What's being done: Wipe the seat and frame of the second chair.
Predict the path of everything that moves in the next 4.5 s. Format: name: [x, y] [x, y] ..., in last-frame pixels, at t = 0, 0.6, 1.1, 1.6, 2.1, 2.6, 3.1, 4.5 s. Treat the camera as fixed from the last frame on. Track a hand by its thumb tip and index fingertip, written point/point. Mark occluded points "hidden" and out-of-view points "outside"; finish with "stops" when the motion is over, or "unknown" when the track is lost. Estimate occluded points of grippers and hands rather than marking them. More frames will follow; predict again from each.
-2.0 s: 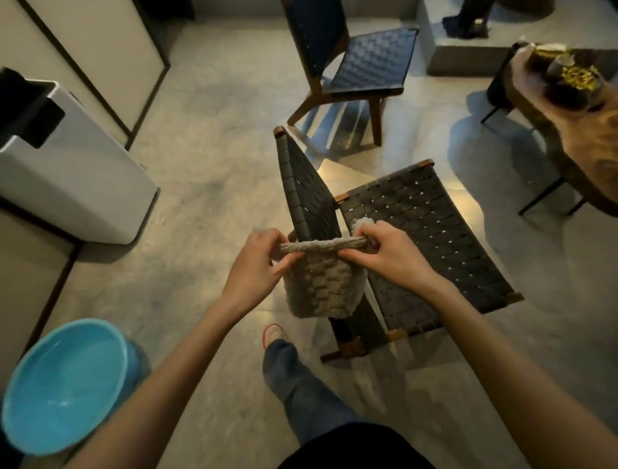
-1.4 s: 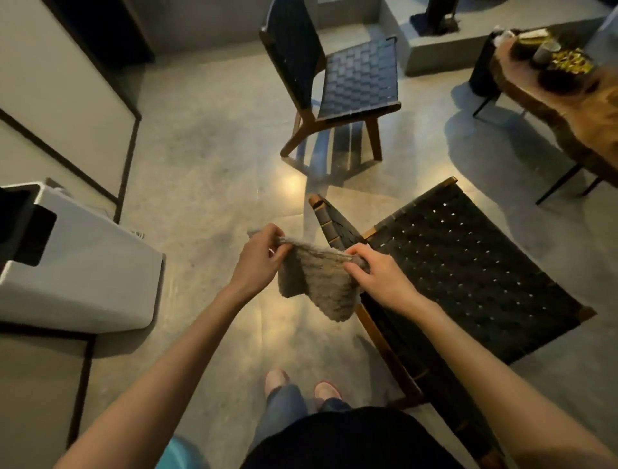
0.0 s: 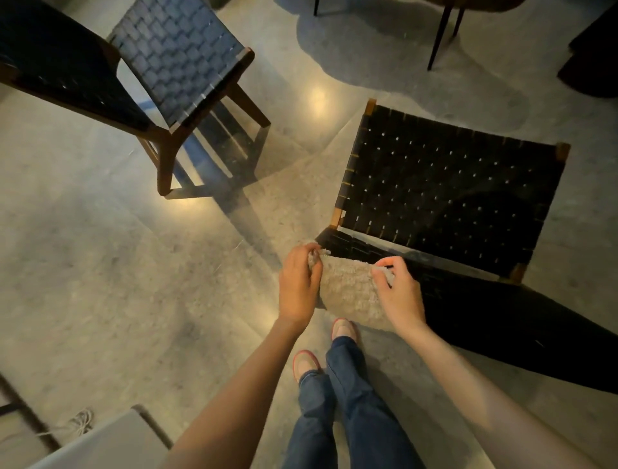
grey fluffy cleaning cloth: [350, 288] [349, 293] [362, 303] [423, 318] [609, 382] outside outside outside
left hand: [321, 257]/[322, 248] [320, 267]/[318, 251] [353, 296]/[330, 257] [425, 314]/[390, 283] [611, 380]/[552, 344] outside outside outside
right hand: [374, 268]/[375, 266] [375, 277]/[377, 276] [397, 299]/[397, 301] [478, 310]/[477, 312] outside outside outside outside

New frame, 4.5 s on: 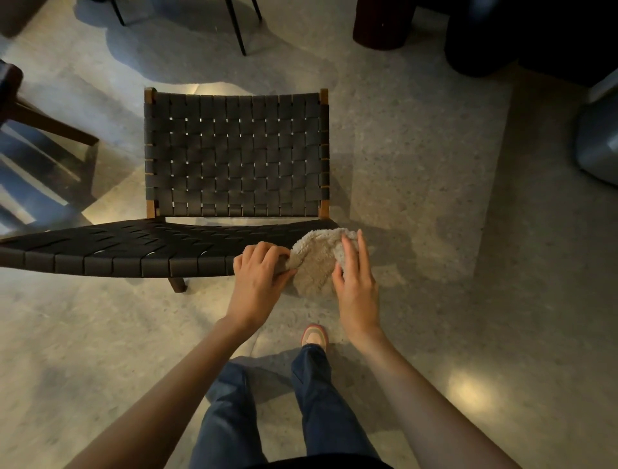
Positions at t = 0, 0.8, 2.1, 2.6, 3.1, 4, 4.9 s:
grey fluffy cleaning cloth: [319, 259] [320, 288] [327, 261] [334, 265] [333, 256] [330, 257] [321, 244]
left hand: [292, 271]/[287, 256] [289, 292]/[286, 280] [313, 258]/[309, 256] [327, 269]/[318, 253] [331, 254]/[329, 249] [332, 256]/[330, 247] [324, 242]/[324, 247]
right hand: [334, 269]/[340, 240] [348, 285]/[347, 264] [339, 254]/[348, 255] [346, 267]/[362, 261] [347, 260]/[347, 260] [343, 258]/[346, 255] [331, 243]/[328, 241]

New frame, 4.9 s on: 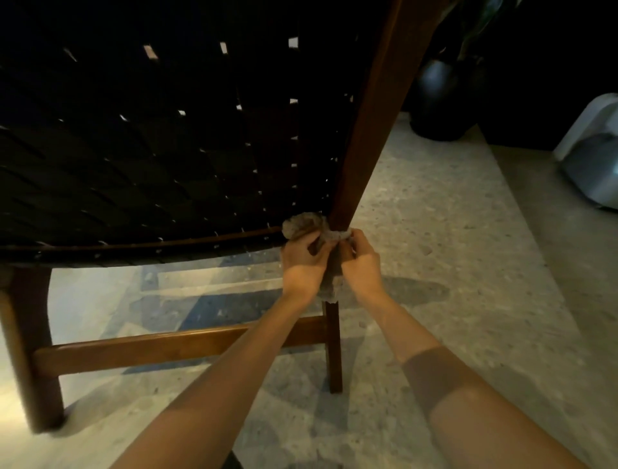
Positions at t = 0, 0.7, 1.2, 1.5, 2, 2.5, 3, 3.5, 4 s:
grey fluffy cleaning cloth: [326, 247] [325, 264] [329, 262] [326, 270] [330, 328] [324, 338] [331, 377] [333, 363] [326, 369]
left hand: [331, 238]/[333, 245] [326, 264]/[323, 254] [322, 259]/[318, 241] [324, 268]/[327, 261] [328, 317]/[319, 298] [331, 338]/[332, 342] [332, 383]/[330, 394] [333, 368]/[333, 369] [322, 354]/[316, 360]
right hand: [344, 244]/[337, 243] [341, 253]/[334, 241] [336, 261]/[328, 259] [336, 269]/[326, 268] [339, 324]/[334, 325] [341, 331]/[339, 334] [344, 378]/[336, 382] [343, 359]/[339, 351] [330, 341]/[333, 337]

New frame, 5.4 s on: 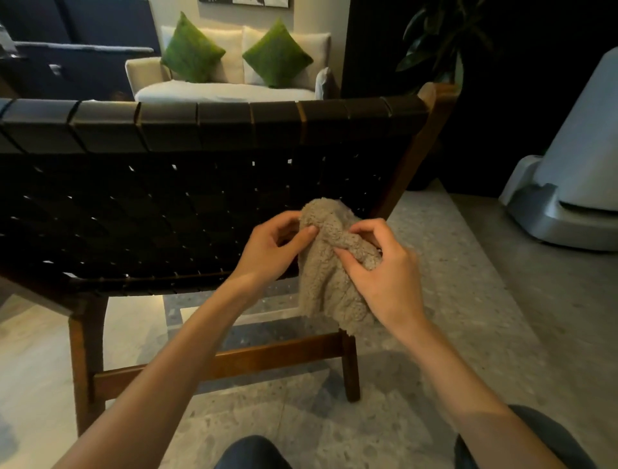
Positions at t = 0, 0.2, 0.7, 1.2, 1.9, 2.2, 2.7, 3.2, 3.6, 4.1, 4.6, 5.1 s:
grey fluffy cleaning cloth: [333, 263] [338, 270] [324, 244] [365, 179] [337, 208] [369, 167] [376, 171] [375, 180] [342, 254] [341, 226] [338, 164] [320, 254]
left hand: [316, 228]/[322, 214] [328, 227]/[323, 184] [311, 223]/[306, 220] [290, 218]/[301, 176] [264, 221]/[287, 176] [267, 224]/[287, 178] [275, 223]/[287, 177] [275, 224]/[286, 179] [273, 239]/[289, 195] [257, 224]/[280, 186] [252, 213]/[267, 166] [255, 221]/[275, 180]
right hand: [333, 248]/[344, 228] [339, 243]/[345, 231] [318, 249]/[331, 221] [373, 188]/[375, 162] [348, 213]/[336, 199] [377, 167]/[376, 151] [369, 183]/[384, 152] [383, 195]/[376, 194] [340, 275]/[337, 257] [339, 240]/[336, 221] [329, 167]/[327, 154] [326, 267]/[305, 255]

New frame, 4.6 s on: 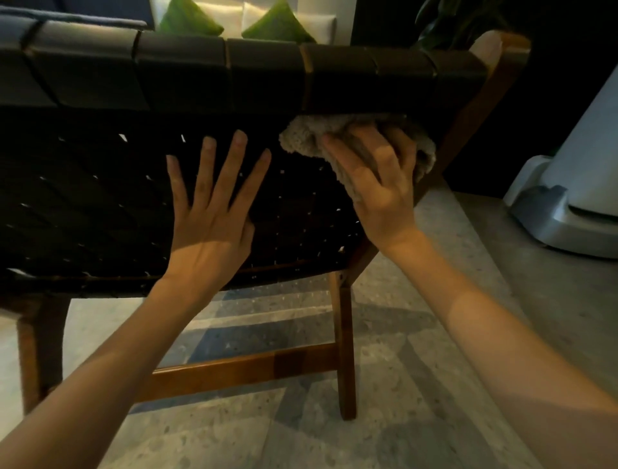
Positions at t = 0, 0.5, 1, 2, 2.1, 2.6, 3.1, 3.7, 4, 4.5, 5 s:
grey fluffy cleaning cloth: [352, 147] [319, 256] [330, 201] [294, 243] [293, 260] [274, 228] [256, 153] [261, 269] [243, 281] [162, 156] [199, 223]
left hand: [237, 207]/[257, 146] [241, 218]/[267, 165] [197, 212]/[216, 143] [186, 216]/[211, 162] [184, 219]/[211, 163] [125, 225]/[155, 142] [117, 227]/[134, 141] [126, 239]/[139, 161] [106, 242]/[134, 164] [80, 231]/[28, 137] [78, 235]/[46, 153]
right hand: [339, 151]/[338, 132] [326, 272]/[301, 257] [317, 225]/[299, 212] [281, 250]/[267, 254] [285, 272]/[266, 265] [263, 251]/[239, 244] [234, 152]/[209, 127] [263, 298]/[236, 276] [249, 278]/[211, 261] [135, 146]/[101, 116] [193, 233]/[160, 222]

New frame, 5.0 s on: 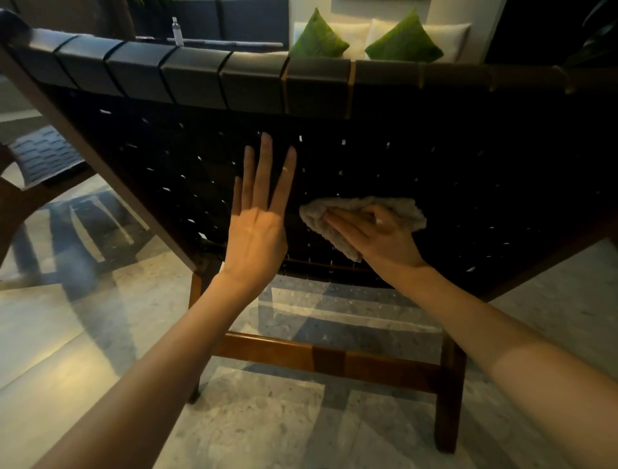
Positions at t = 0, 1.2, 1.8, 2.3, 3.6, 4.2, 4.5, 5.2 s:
grey fluffy cleaning cloth: [357, 219] [324, 179] [313, 262] [301, 158] [253, 196] [230, 178] [248, 245] [177, 140]
left hand: [275, 215]/[285, 151] [231, 218]/[241, 154] [235, 234]/[235, 169] [203, 225]/[191, 151] [135, 202]/[68, 153] [142, 179]/[72, 131] [137, 179]/[65, 134] [115, 199]/[61, 130]
right hand: [350, 227]/[326, 214] [317, 187]/[296, 176] [319, 293]/[294, 272] [271, 169]/[245, 144] [235, 207]/[203, 185] [226, 180]/[189, 154] [234, 245]/[215, 242] [158, 145]/[124, 123]

